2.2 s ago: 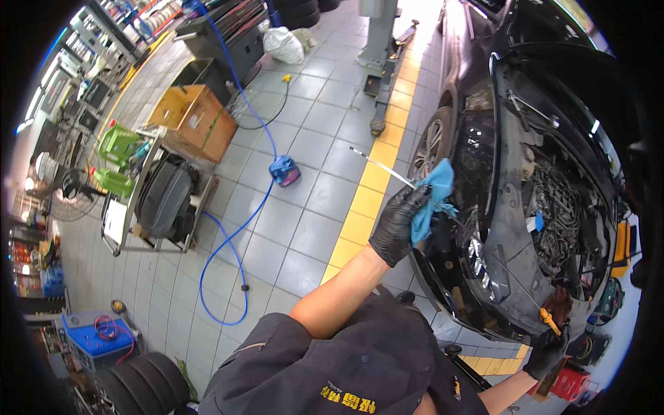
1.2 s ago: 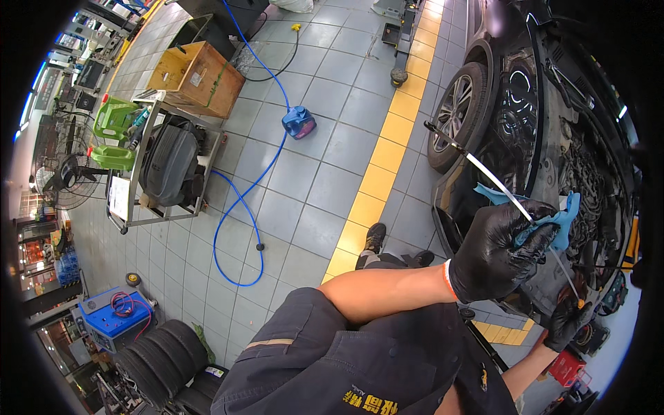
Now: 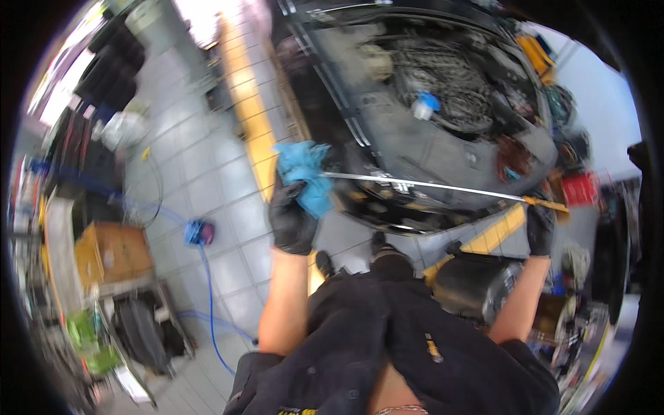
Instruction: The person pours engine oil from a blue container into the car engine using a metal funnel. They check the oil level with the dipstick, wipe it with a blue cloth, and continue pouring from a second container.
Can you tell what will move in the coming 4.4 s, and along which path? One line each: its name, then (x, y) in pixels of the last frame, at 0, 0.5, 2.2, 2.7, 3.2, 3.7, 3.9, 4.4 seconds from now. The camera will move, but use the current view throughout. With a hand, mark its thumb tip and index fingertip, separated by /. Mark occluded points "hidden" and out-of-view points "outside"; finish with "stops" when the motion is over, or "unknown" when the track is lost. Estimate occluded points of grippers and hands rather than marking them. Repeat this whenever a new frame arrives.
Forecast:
oil dipstick with orange handle: (431, 186) (509, 168) stops
blue cloth: (306, 174) (453, 143) (463, 173) stops
left hand: (297, 191)/(290, 149) (448, 142)/(448, 133) (324, 239)/(313, 223) (184, 338)/(179, 332) (188, 356)/(191, 352) (121, 311)/(121, 306) (91, 279)/(94, 275) (37, 151)/(38, 149)
right hand: (537, 207)/(540, 190) (548, 163)/(545, 160) (389, 200)/(380, 171) (182, 251)/(171, 230) (131, 221)/(133, 205) (91, 215)/(95, 201) (76, 195)/(80, 187) (48, 149)/(50, 146)

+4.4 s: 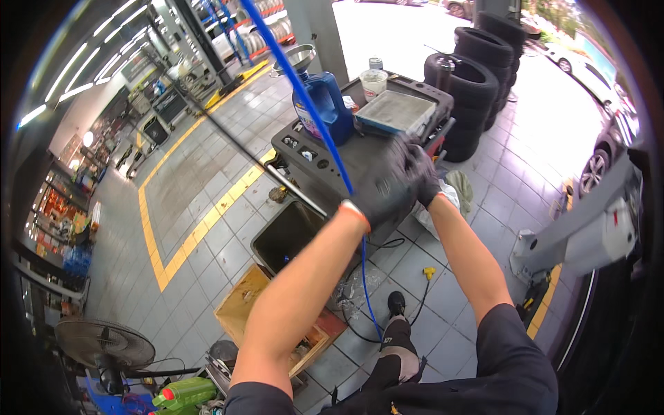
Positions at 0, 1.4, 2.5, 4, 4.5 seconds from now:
metal funnel: (295, 61) (554, 353) hidden hidden hidden
blue oil jug: (323, 108) outside hidden hidden hidden
left hand: (407, 166)/(406, 156) (550, 360)/(534, 369) unknown
right hand: (396, 155)/(399, 150) outside unknown

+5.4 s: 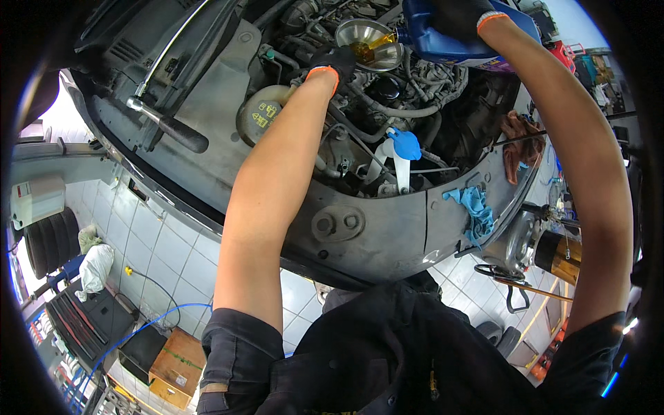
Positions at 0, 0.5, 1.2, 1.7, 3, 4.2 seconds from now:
metal funnel: (368, 46) (368, 45) (367, 46) (367, 46) (367, 42) (353, 45)
blue oil jug: (462, 31) (456, 26) (415, 23) (396, 19) hidden (451, 66)
left hand: (348, 53)/(346, 57) (344, 49)/(341, 56) (341, 47)/(343, 57) (342, 49)/(342, 58) (344, 52)/(342, 56) (328, 48)/(324, 61)
right hand: (423, 5)/outside (420, 13)/outside (406, 3)/outside outside outside (450, 41)/(450, 26)

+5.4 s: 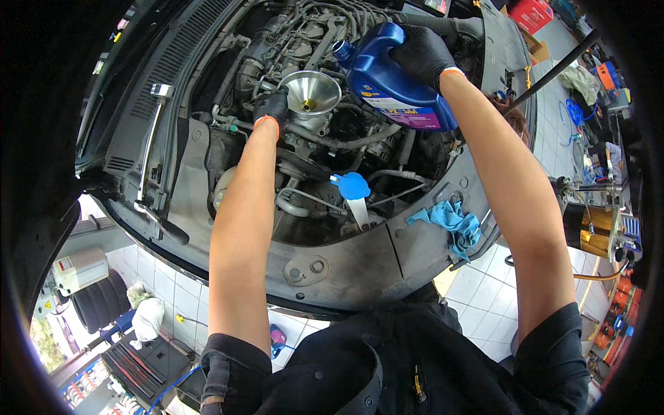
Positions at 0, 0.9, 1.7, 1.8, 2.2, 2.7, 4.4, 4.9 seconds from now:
metal funnel: (309, 95) (304, 105) (312, 106) (312, 106) (313, 130) hidden hidden hidden
blue oil jug: (396, 79) (398, 78) (395, 76) (395, 74) (376, 88) (214, 395) (225, 338) (246, 308)
left hand: (285, 86)/(279, 96) (286, 87)/(278, 94) (298, 86)/(285, 89) (290, 80)/(279, 82) (249, 113)/(250, 97) (280, 390)/(279, 388) (311, 395)/(313, 394) (277, 350)/(275, 349)
right hand: (393, 50)/(397, 39) (393, 53)/(397, 45) (397, 50)/(399, 36) (399, 50)/(400, 36) (394, 79)/(401, 48) outside/(172, 367) (228, 334)/(231, 329) (263, 301)/(261, 299)

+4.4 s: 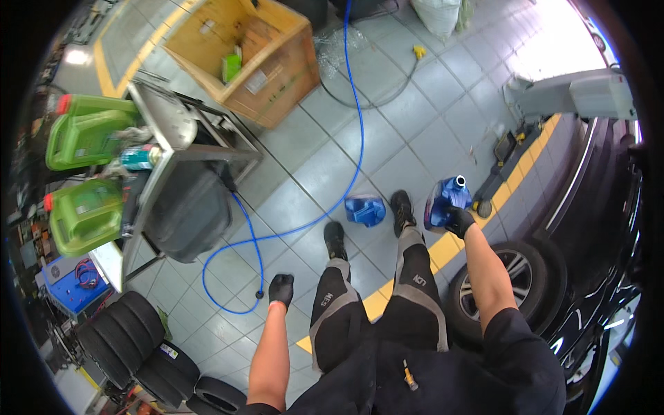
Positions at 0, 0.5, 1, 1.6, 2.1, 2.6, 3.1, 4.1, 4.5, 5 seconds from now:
blue oil jug: (447, 203) (431, 214) stops
blue oil jug: (365, 210) (366, 209) (368, 216) (403, 268) (496, 278) (477, 48) outside outside outside outside
blue jug cap: (366, 217) (381, 214) (371, 213) hidden hidden hidden hidden hidden hidden hidden
left hand: (291, 281)/(287, 279) (361, 224)/(356, 212) (364, 221)/(360, 211) (393, 263)/(398, 254) (530, 274)/(511, 265) outside unknown
right hand: (446, 208)/(445, 210) (425, 234)/(426, 232) (363, 234)/(369, 230) (404, 288)/(407, 274) (517, 332)/(517, 313) (527, 45)/(513, 53) unknown

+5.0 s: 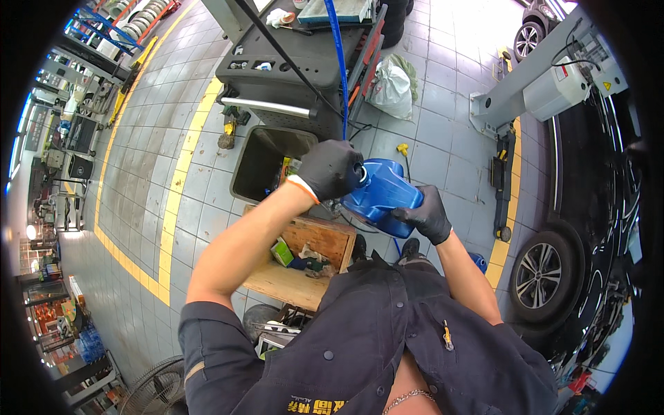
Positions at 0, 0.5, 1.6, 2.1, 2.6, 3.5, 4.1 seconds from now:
blue oil jug: (383, 197) (386, 202) (482, 280) (547, 381) (552, 400) (586, 386) (596, 353)
left hand: (356, 172)/(357, 166) (353, 184)/(349, 179) (426, 208)/(430, 210) (521, 287)/(522, 288) (547, 356)/(542, 360) (596, 315)/(598, 305) (600, 311)/(603, 302)
right hand: (395, 212)/(401, 212) (397, 217)/(406, 216) (484, 311)/(489, 296) (539, 390)/(547, 383) (546, 411)/(552, 410) (588, 392)/(591, 391) (599, 358)/(601, 356)

